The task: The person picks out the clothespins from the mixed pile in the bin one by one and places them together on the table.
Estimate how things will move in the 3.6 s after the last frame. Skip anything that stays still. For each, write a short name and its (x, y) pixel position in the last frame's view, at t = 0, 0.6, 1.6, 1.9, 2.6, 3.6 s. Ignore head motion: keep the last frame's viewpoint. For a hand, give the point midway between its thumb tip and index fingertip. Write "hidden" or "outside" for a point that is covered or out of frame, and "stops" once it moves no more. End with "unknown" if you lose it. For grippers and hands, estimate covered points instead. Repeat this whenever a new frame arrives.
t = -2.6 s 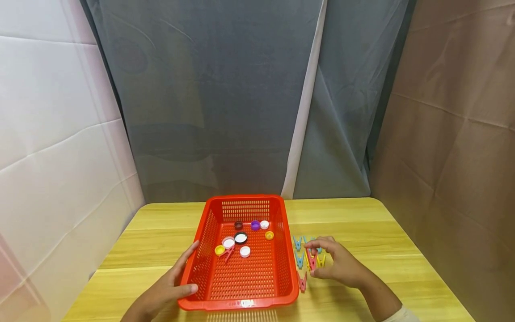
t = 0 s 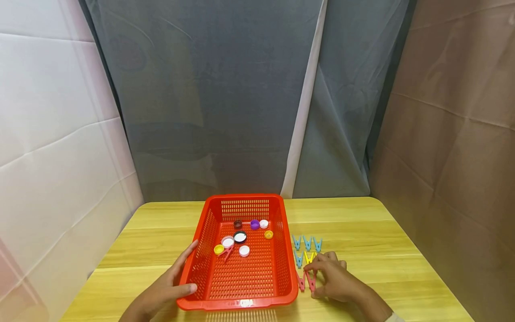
right hand: (295, 281) (294, 281) (298, 276) (300, 269) (296, 240) (246, 217)

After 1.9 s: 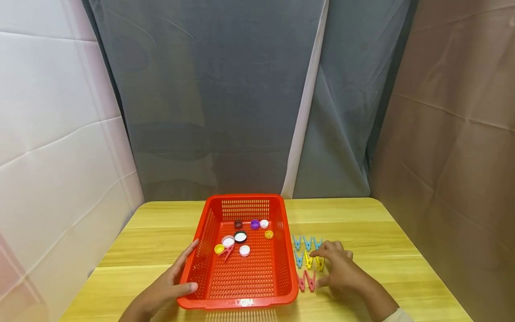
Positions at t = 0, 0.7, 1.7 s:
right hand: (300, 269) (296, 240) (246, 217)

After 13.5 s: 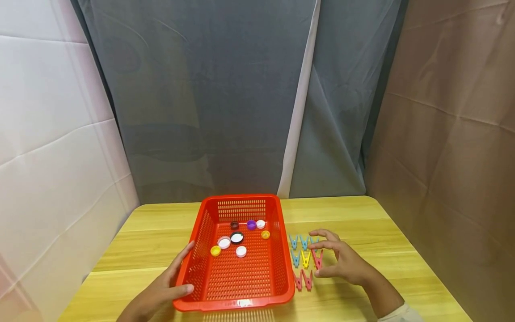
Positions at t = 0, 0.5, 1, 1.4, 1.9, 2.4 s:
pink clothespin: (318, 260) (320, 270) (321, 275) (320, 279) stops
right hand: (300, 258) (303, 268) (304, 274) (303, 276) stops

